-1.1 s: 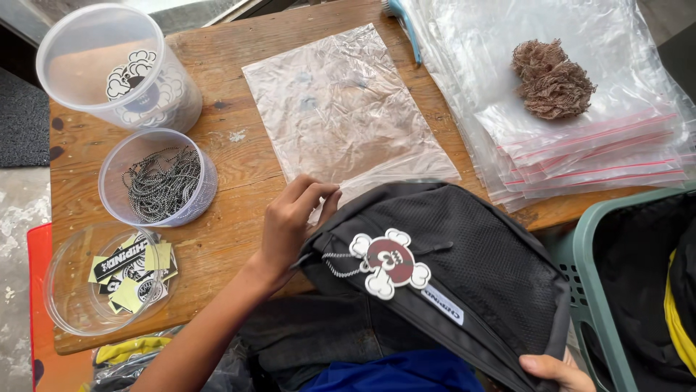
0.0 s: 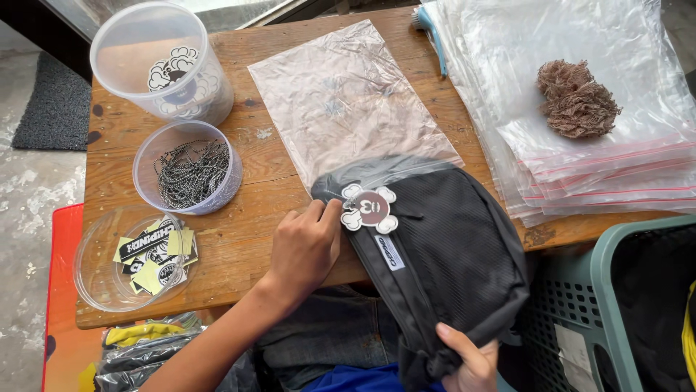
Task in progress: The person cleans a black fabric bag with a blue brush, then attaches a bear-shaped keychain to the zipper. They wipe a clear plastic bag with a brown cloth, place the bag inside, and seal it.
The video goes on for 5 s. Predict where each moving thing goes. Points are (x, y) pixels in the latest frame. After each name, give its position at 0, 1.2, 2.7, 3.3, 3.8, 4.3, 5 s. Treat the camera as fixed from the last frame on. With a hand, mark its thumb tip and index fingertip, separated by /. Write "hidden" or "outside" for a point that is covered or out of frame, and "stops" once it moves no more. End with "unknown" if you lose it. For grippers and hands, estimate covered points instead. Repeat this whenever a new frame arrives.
black fabric bag with bear keychain: (435, 261) (338, 136) (369, 133) (366, 140) (360, 131) (356, 138) (350, 127)
clear plastic zip bag: (350, 109) (320, 104) (370, 125) (363, 130) (367, 133) (359, 143) (350, 134)
left hand: (334, 214)/(335, 218) (323, 217)/(332, 206) (408, 225)/(432, 184) (332, 231)/(342, 204) (317, 234)/(326, 211) (306, 241)/(306, 233) (350, 230)/(337, 192)
right hand: (444, 322)/(467, 278) (372, 164)/(374, 144) (422, 181)/(405, 174) (394, 172)/(382, 153) (379, 153)/(365, 138) (376, 180)/(367, 177) (378, 196)/(390, 161)

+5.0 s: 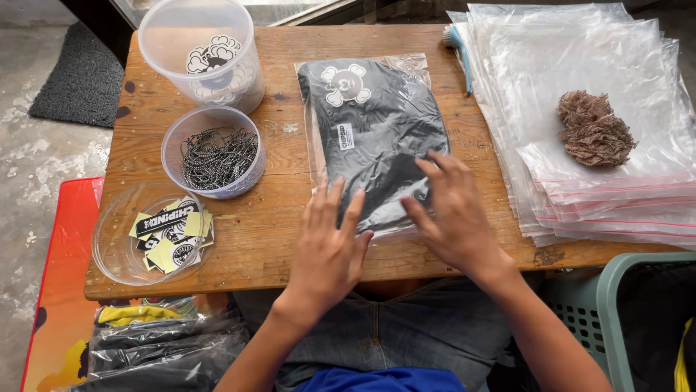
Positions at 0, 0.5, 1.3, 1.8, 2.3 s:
white square sticker with round logo: hidden hidden hidden (171, 209) (384, 195)
left hand: (370, 232)/(361, 194) (342, 244)/(329, 201) (179, 283)/(162, 265) (192, 275)/(171, 258) (363, 251)/(361, 213)
right hand: (401, 202)/(416, 170) (375, 218)/(394, 164) (198, 222)/(195, 221) (157, 210)/(156, 210) (399, 206)/(396, 185)

